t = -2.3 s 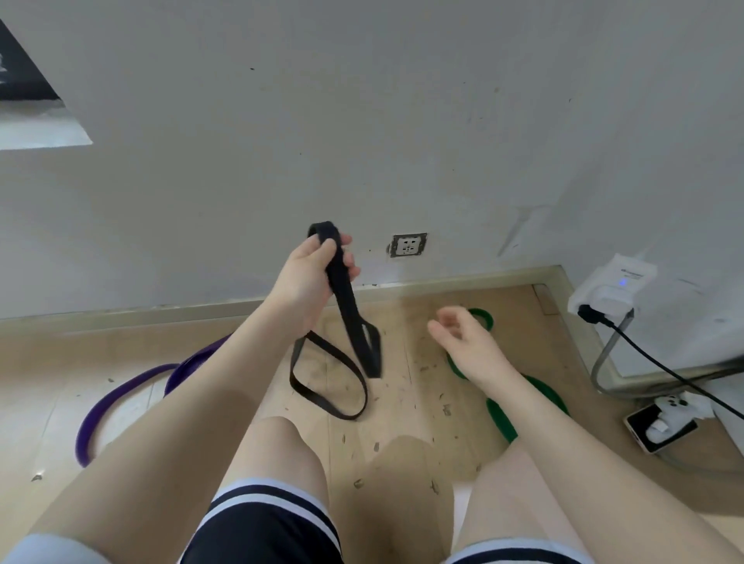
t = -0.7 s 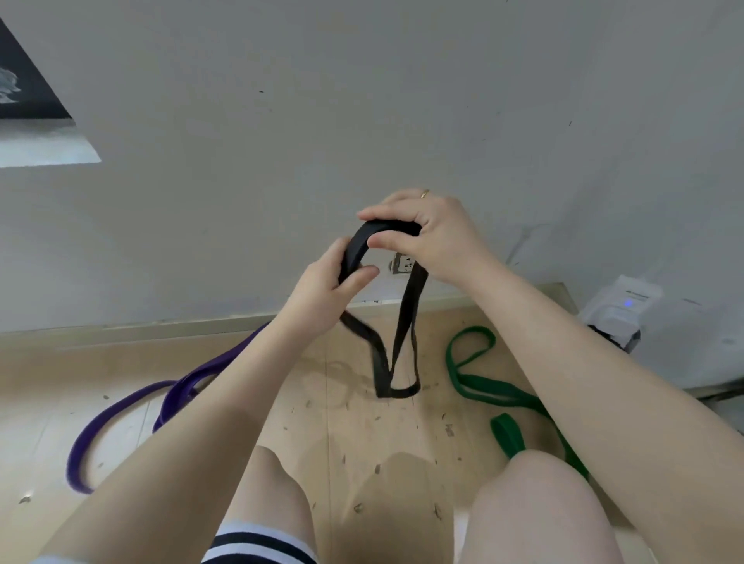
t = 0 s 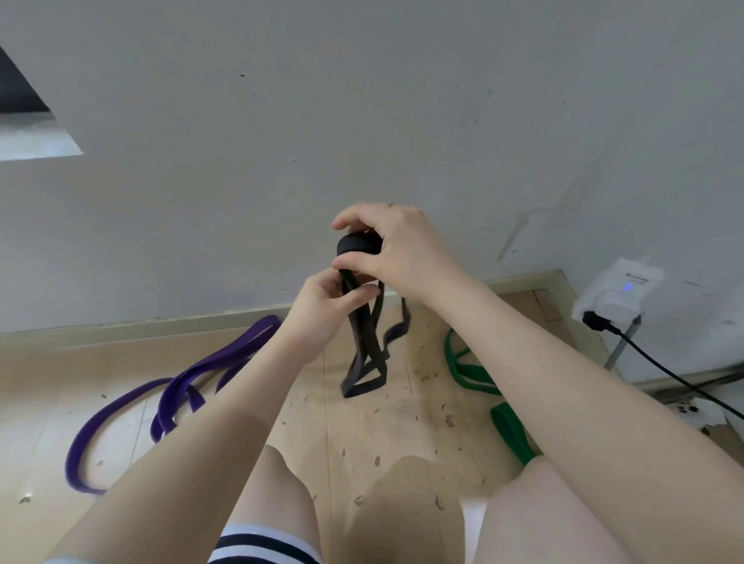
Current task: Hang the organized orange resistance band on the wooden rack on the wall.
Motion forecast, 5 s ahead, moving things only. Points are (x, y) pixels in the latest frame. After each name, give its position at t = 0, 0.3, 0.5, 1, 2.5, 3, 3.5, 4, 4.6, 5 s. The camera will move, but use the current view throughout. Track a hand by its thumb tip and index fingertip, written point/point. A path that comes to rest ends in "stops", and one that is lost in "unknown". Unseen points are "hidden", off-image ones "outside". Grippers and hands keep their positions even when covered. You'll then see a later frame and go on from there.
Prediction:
black resistance band: (366, 320) (386, 334) (371, 335) (350, 323) (414, 292) (423, 283) (420, 295) (410, 299) (377, 348) (376, 362)
left hand: (372, 282)/(376, 278) (386, 294)/(392, 286) (389, 294)/(397, 282) (366, 265)/(371, 250) (389, 323)/(392, 307) (401, 322)/(394, 305) (403, 330)/(396, 331) (401, 324)/(395, 323) (371, 310)/(380, 315) (377, 329)/(377, 335)
right hand: (335, 253)/(331, 226) (345, 263)/(341, 245) (340, 251)/(339, 231) (353, 327)/(351, 316) (415, 255)/(402, 269) (426, 269)/(409, 266) (431, 254)/(416, 252) (430, 264)/(409, 244) (378, 337)/(376, 321) (378, 357)/(374, 331)

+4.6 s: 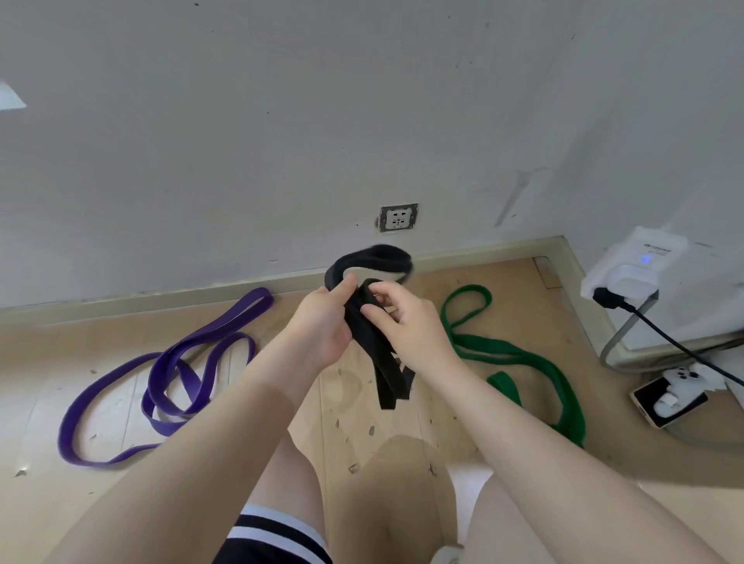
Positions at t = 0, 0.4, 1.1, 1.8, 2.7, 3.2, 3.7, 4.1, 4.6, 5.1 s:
black resistance band: (363, 316) (362, 331) (377, 335) (368, 338) (304, 295) (245, 263) (257, 245) (306, 190) (256, 222) (278, 246)
left hand: (355, 276)/(366, 282) (362, 296)/(363, 303) (381, 276)/(395, 302) (362, 316)/(372, 287) (271, 275)/(296, 253) (191, 215)/(208, 182) (257, 287)/(252, 256) (228, 131)/(230, 110) (251, 151)/(254, 127) (259, 206)/(253, 175)
right hand: (363, 304)/(360, 287) (364, 325)/(360, 298) (376, 323)/(376, 305) (360, 347)/(361, 308) (358, 279)/(363, 239) (316, 270)/(316, 267) (265, 124)/(226, 66) (242, 129)/(182, 88) (227, 104)/(196, 88) (180, 146)/(152, 124)

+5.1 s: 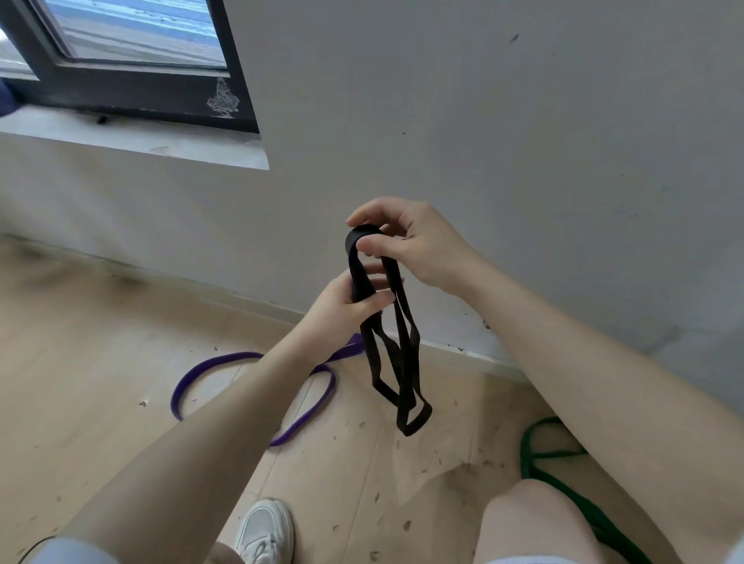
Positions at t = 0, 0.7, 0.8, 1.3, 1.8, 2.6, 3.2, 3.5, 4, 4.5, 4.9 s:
black resistance band: (395, 331) (395, 325) (392, 331) (383, 324) (381, 325) (353, 301) (343, 262) (311, 357) (304, 359) (339, 257) (373, 178)
left hand: (392, 292)/(397, 267) (382, 277)/(375, 267) (382, 288)/(379, 276) (351, 268)/(360, 256) (340, 286)/(347, 269) (322, 312)/(332, 300) (300, 292)/(310, 275) (303, 300)/(322, 308) (299, 236)/(319, 253) (332, 78)/(364, 86) outside
right hand: (358, 241)/(347, 224) (363, 277)/(371, 249) (365, 293)/(364, 266) (385, 340)/(378, 333) (382, 348)/(376, 347) (396, 319)/(393, 310) (375, 285)/(372, 281) (387, 274)/(374, 286) (383, 241)/(376, 243) (339, 73)/(361, 80) (350, 195)/(351, 188)

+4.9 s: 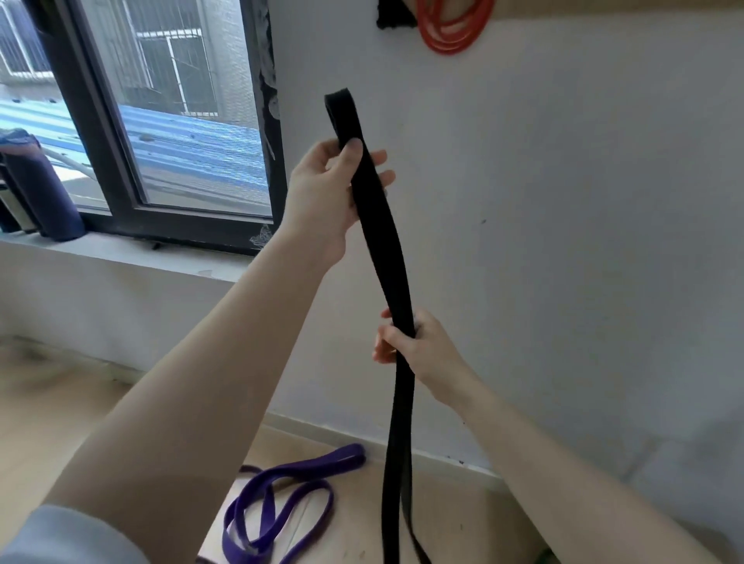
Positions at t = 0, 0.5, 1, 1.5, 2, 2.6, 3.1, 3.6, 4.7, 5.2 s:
black resistance band: (401, 314) (376, 462) (369, 474) (371, 445) (363, 467) (358, 463) (358, 451) (364, 433) (347, 442) (398, 441)
left hand: (354, 140)/(361, 148) (379, 449)/(396, 452) (348, 381)/(355, 386) (355, 405)/(365, 405) (359, 412)/(361, 409) (350, 393)/(349, 392) (363, 429)/(368, 417) (334, 381)/(338, 379) (354, 396)/(363, 383) (341, 395)/(361, 397)
right hand: (380, 322)/(381, 318) (395, 338)/(389, 350) (357, 475)/(359, 454) (363, 392)/(356, 391) (378, 401)/(372, 393) (354, 431)/(346, 430) (354, 379)/(350, 383) (358, 521)/(360, 493) (410, 423)/(405, 397) (402, 387)/(392, 385)

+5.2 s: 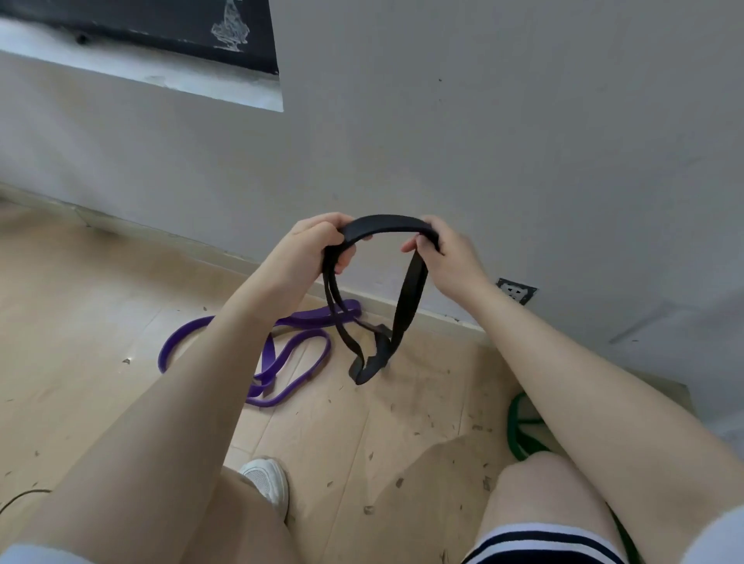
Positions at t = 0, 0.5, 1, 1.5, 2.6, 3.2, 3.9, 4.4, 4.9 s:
black resistance band: (409, 291) (370, 213) (411, 251) (409, 230) (369, 277) (378, 250) (404, 272) (416, 255) (419, 255)
left hand: (344, 235)/(369, 238) (378, 248)/(375, 222) (399, 185)/(408, 164) (415, 187)/(421, 156) (428, 229)/(425, 184) (393, 239)/(391, 209) (407, 205)/(407, 182) (391, 247)/(388, 226) (399, 270)/(382, 224)
right hand: (418, 233)/(405, 231) (417, 183)/(399, 159) (442, 123)/(426, 92) (413, 71)/(411, 38) (444, 213)/(433, 142) (417, 187)/(409, 171) (405, 212)/(391, 182) (431, 199)/(419, 184) (417, 205)/(405, 195)

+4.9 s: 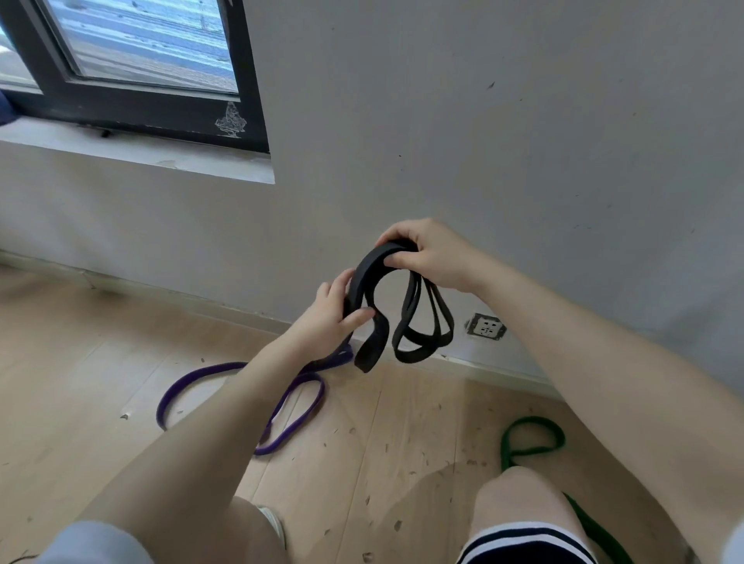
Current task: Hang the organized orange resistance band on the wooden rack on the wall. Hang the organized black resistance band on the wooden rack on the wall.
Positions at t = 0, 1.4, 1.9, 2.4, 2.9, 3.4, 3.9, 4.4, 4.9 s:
black resistance band: (389, 297) outside hidden hidden hidden hidden hidden outside outside
left hand: (374, 310)/(359, 273) outside unknown
right hand: (383, 257)/(373, 249) outside unknown

